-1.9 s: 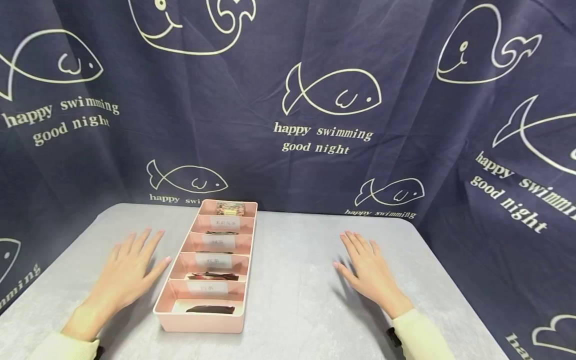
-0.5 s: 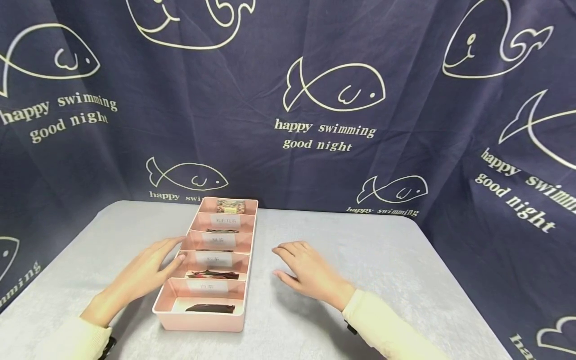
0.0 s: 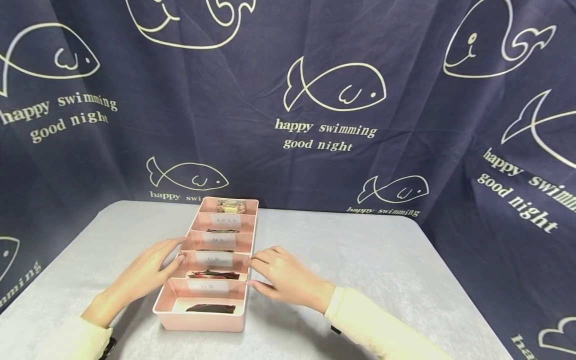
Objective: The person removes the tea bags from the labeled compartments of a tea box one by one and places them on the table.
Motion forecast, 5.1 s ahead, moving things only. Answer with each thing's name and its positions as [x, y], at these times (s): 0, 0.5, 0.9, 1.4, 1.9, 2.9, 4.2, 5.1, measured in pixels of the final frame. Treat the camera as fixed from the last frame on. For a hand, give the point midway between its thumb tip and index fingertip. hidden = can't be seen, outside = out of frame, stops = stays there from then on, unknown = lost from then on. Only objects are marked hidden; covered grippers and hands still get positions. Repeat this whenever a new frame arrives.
white and black tea bag: [211, 309] [211, 309] [211, 309] [211, 309] [211, 309] [211, 309] [225, 280] [267, 237]
right hand: [252, 275] [231, 296] [223, 307] [220, 312] [220, 316] [226, 309] [233, 267] [280, 224]

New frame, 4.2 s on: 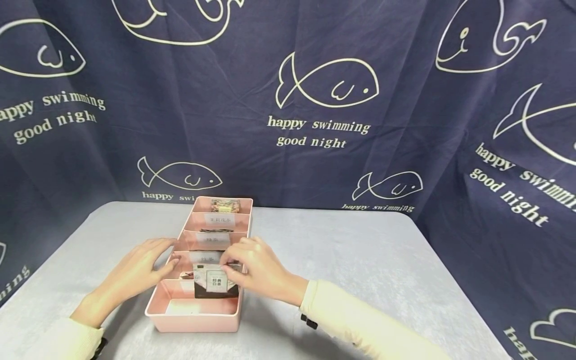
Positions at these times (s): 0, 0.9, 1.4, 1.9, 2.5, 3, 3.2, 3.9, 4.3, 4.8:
white and black tea bag: [216, 281] [258, 237] [273, 231] stops
right hand: [226, 268] [273, 223] [284, 219] [284, 218] [287, 214] [287, 214] [287, 215] [284, 215] [281, 215] [274, 226]

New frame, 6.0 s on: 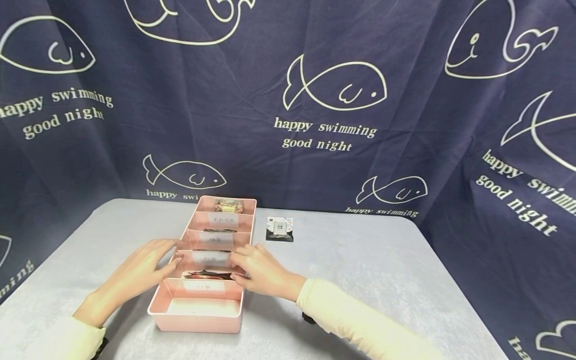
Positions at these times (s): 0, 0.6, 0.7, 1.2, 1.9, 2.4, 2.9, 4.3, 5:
red and black tea bag: hidden [212, 273] [213, 273] [215, 273] [216, 266] [219, 252] [231, 240] [301, 232] [312, 233]
right hand: [235, 273] [234, 273] [234, 273] [233, 271] [235, 261] [239, 246] [253, 234] [321, 228] [332, 226]

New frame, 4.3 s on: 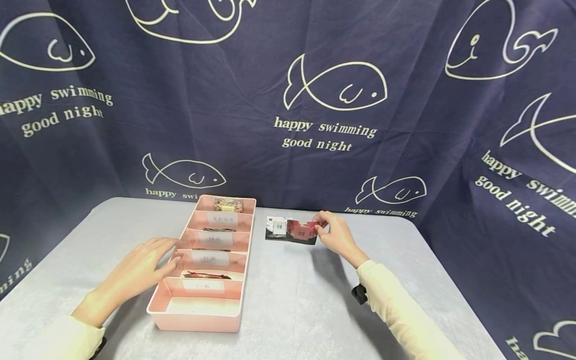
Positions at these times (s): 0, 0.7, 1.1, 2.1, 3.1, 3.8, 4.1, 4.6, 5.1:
red and black tea bag: [301, 232] [313, 232] [313, 229] stops
right hand: [320, 228] [332, 226] [330, 221] [324, 219] [293, 233] [259, 253] [248, 262] [235, 271] [227, 275]

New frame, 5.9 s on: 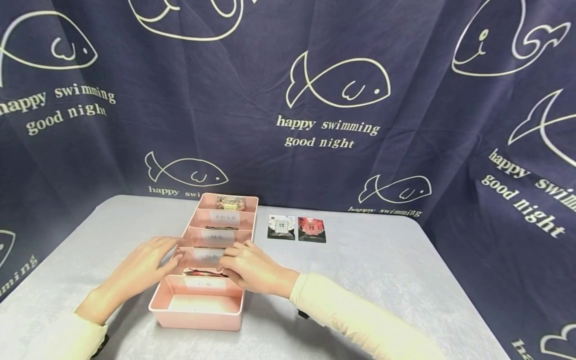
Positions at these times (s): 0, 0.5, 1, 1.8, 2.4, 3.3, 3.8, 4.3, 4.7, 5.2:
red and black tea bag: [207, 272] [207, 272] [208, 272] [209, 271] [209, 269] [226, 242] [268, 226] [305, 220] [331, 222] [343, 225]
right hand: [226, 273] [226, 274] [228, 271] [230, 267] [228, 264] [247, 229] [287, 214] [323, 209] [352, 209] [363, 214]

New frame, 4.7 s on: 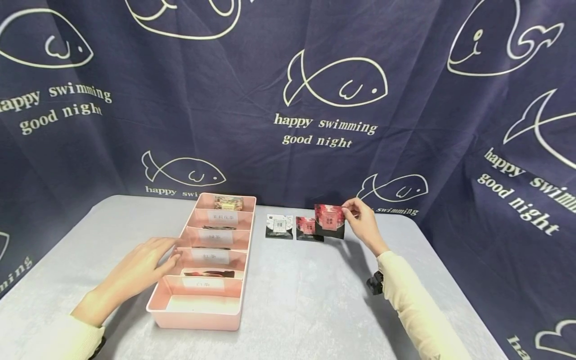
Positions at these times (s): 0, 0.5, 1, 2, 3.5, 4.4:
red and black tea bag: [329, 221] [341, 224] [341, 225] [340, 230] stops
right hand: [350, 209] [361, 213] [361, 213] [353, 219] [274, 247] [237, 269]

